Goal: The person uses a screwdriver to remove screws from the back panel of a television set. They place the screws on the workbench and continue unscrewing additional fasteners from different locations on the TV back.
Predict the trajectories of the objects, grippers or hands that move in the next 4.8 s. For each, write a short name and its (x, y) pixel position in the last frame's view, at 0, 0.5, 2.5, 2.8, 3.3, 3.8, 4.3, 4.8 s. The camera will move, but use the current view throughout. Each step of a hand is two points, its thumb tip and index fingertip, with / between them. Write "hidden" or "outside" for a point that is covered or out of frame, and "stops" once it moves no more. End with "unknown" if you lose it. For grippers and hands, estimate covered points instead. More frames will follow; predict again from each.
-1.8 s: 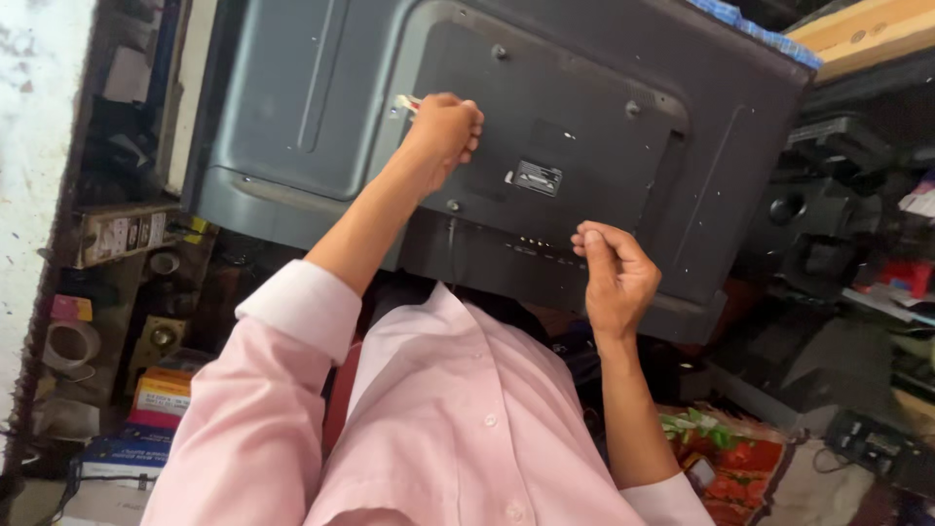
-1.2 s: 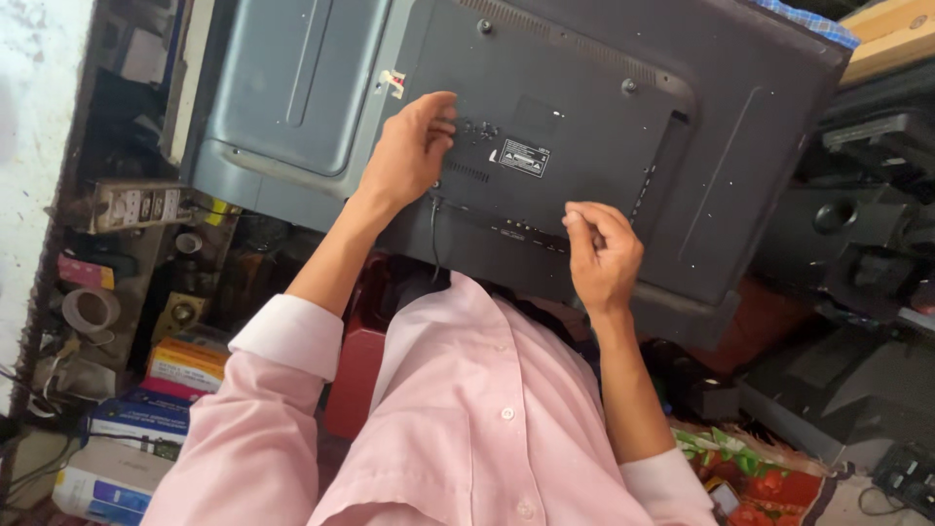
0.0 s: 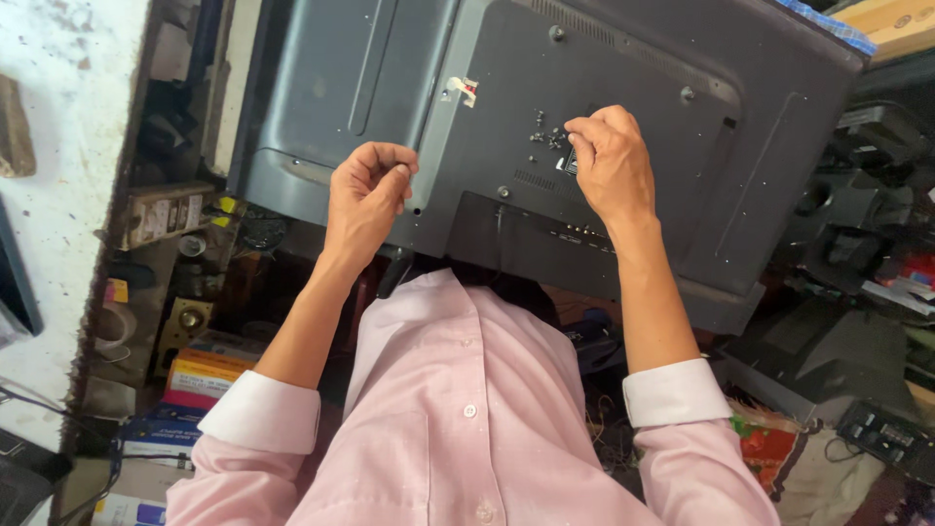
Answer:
green-handled screwdriver: hidden hidden outside (652, 27) (570, 128) (658, 153) (632, 233) (754, 231)
left hand: (404, 166)/(411, 159) (415, 179)/(420, 171) (385, 226)/(389, 217) (492, 158)/(499, 152) (509, 143)/(513, 124) (535, 169)/(533, 158) (582, 218)/(587, 223) (609, 214)/(613, 210)
right hand: (573, 134)/(570, 127) (582, 145)/(582, 135) outside (595, 36)/(603, 65) (580, 132)/(561, 115) (621, 151)/(615, 152) (607, 228)/(615, 203) (758, 231)/(816, 215)

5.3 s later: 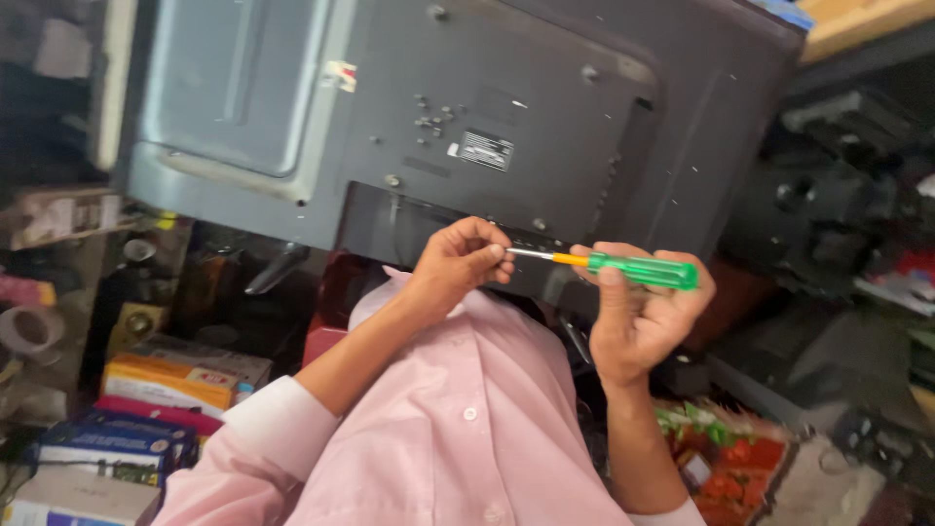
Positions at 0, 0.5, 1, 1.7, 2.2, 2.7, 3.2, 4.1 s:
green-handled screwdriver: (611, 264) (654, 284) (660, 268) (574, 228) (547, 215) (528, 216) (530, 215) (539, 219)
small screw: (505, 250) (536, 260) (564, 240) (499, 214) (488, 212) (492, 212) (489, 212) (497, 208)
left hand: (499, 246)/(502, 243) (530, 254)/(535, 252) (512, 261)/(512, 243) (476, 215)/(483, 208) (477, 218)/(480, 209) (485, 220)/(487, 209) (484, 224)/(488, 218) (445, 124)/(442, 115)
right hand: (609, 266)/(660, 252) (647, 285)/(738, 270) (658, 267)/(731, 265) (568, 235)/(622, 215) (543, 219)/(579, 194) (519, 219)/(539, 197) (543, 232)/(552, 189) (530, 228)/(570, 240)

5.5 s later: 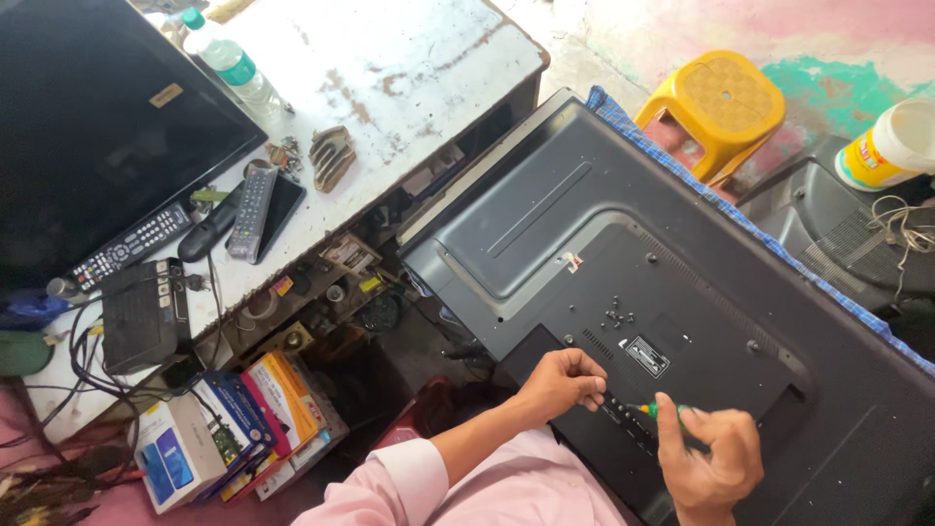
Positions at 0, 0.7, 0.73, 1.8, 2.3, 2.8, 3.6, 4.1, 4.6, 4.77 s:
green-handled screwdriver: (657, 412) (661, 409) (662, 409) (741, 466) outside (869, 496) (858, 443) (839, 443) (843, 444) (845, 450)
small screw: hidden hidden hidden (637, 422) (679, 460) (792, 441) (787, 424) (790, 426) (781, 420) (781, 422)
left hand: (602, 381)/(600, 378) (584, 382)/(585, 380) (583, 383)/(584, 381) (623, 417)/(631, 415) (674, 453)/(681, 454) (676, 461)/(680, 449) (642, 442)/(644, 437) (621, 431)/(622, 426) (616, 419)/(616, 416) (613, 396)/(611, 395)
right hand: (659, 392)/(688, 419) (667, 413)/(683, 420) (664, 411)/(685, 424) (741, 467)/(826, 492) outside (861, 490)/outside (853, 442)/(930, 441) (872, 439)/(896, 465) (883, 444)/(901, 473) (883, 445)/(907, 486)

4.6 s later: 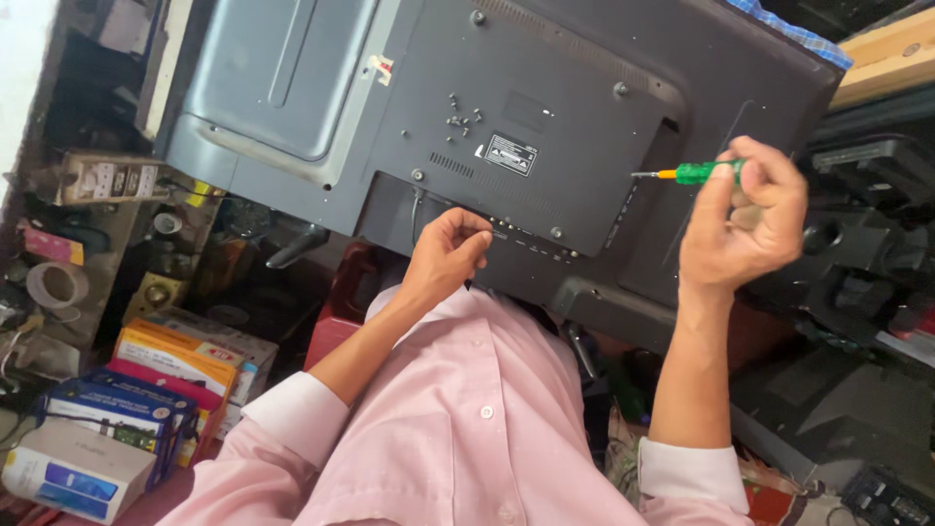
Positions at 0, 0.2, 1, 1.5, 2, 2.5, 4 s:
green-handled screwdriver: (691, 174) (693, 180) (684, 182) (688, 170) (696, 173) hidden (274, 132)
left hand: (488, 236)/(488, 232) (475, 216)/(474, 215) (433, 185)/(430, 183) (421, 184)/(417, 184) (434, 168)/(430, 157) (459, 140)/(455, 137) (227, 179)/(247, 171)
right hand: (727, 158)/(743, 182) (727, 159)/(748, 194) (726, 161)/(743, 192) (730, 153)/(748, 186) (705, 173)/(749, 179) unknown

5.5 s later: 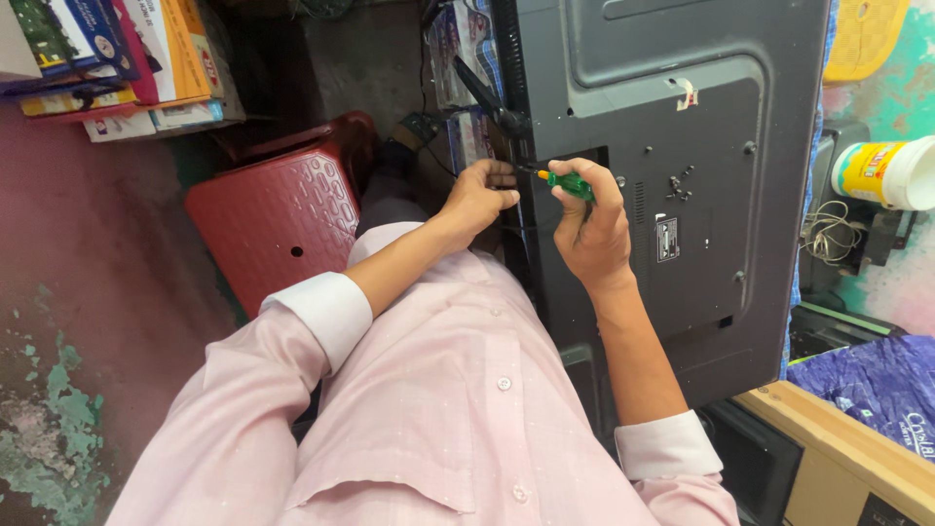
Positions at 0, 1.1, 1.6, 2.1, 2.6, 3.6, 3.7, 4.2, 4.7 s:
green-handled screwdriver: (562, 181) (564, 201) (556, 181) (567, 178) (572, 196) (570, 184) (568, 184) (570, 188) (568, 193)
left hand: (515, 196)/(513, 171) (521, 183)/(513, 176) (514, 175)/(509, 168) (519, 171)/(512, 166) (526, 172)/(521, 168) (508, 181)/(500, 167) stops
right hand: (564, 181)/(582, 166) (547, 187)/(574, 189) (542, 183)/(565, 189) (544, 184)/(565, 189) (553, 175)/(573, 182) (555, 189)/(579, 191) (557, 189)/(579, 193) (548, 188)/(568, 198) (546, 187)/(565, 199)

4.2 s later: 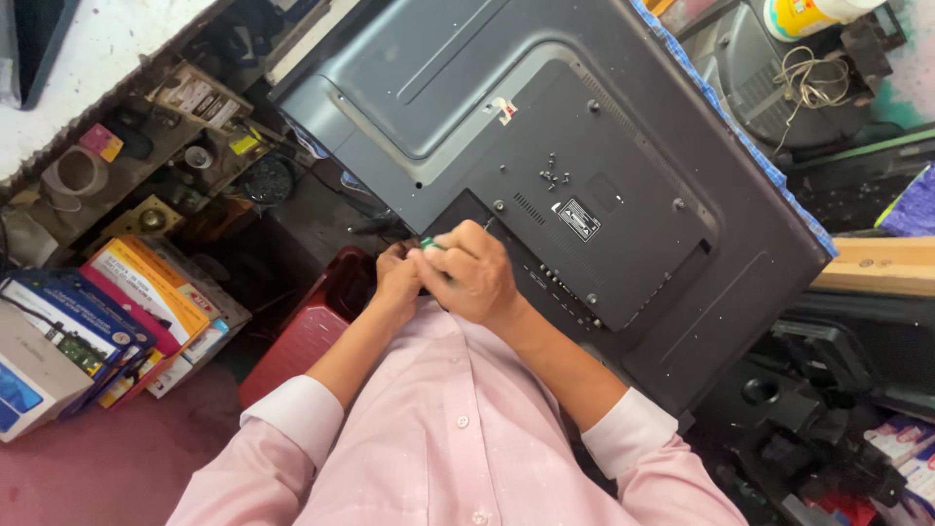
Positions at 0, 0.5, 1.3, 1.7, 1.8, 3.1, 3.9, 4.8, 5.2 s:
green-handled screwdriver: (430, 244) (430, 249) (436, 240) hidden hidden (644, 253) (432, 76) (290, 34) (258, 38)
small screw: hidden hidden hidden hidden hidden hidden (386, 137) (217, 56) (217, 66)
left hand: (431, 246)/(428, 242) (429, 244)/(428, 241) (434, 241)/(432, 239) (442, 255)/(441, 250) (447, 267)/(441, 262) (523, 226)/(529, 219) (372, 139)/(385, 132) (304, 125)/(308, 128) (305, 126)/(309, 124)
right hand: (416, 254)/(429, 254) (411, 254)/(426, 256) (418, 254)/(434, 252) (403, 257)/(410, 240) (407, 259)/(410, 238) (629, 244)/(660, 230) (422, 62)/(482, 50) (291, 49)/outside (261, 57)/(247, 2)

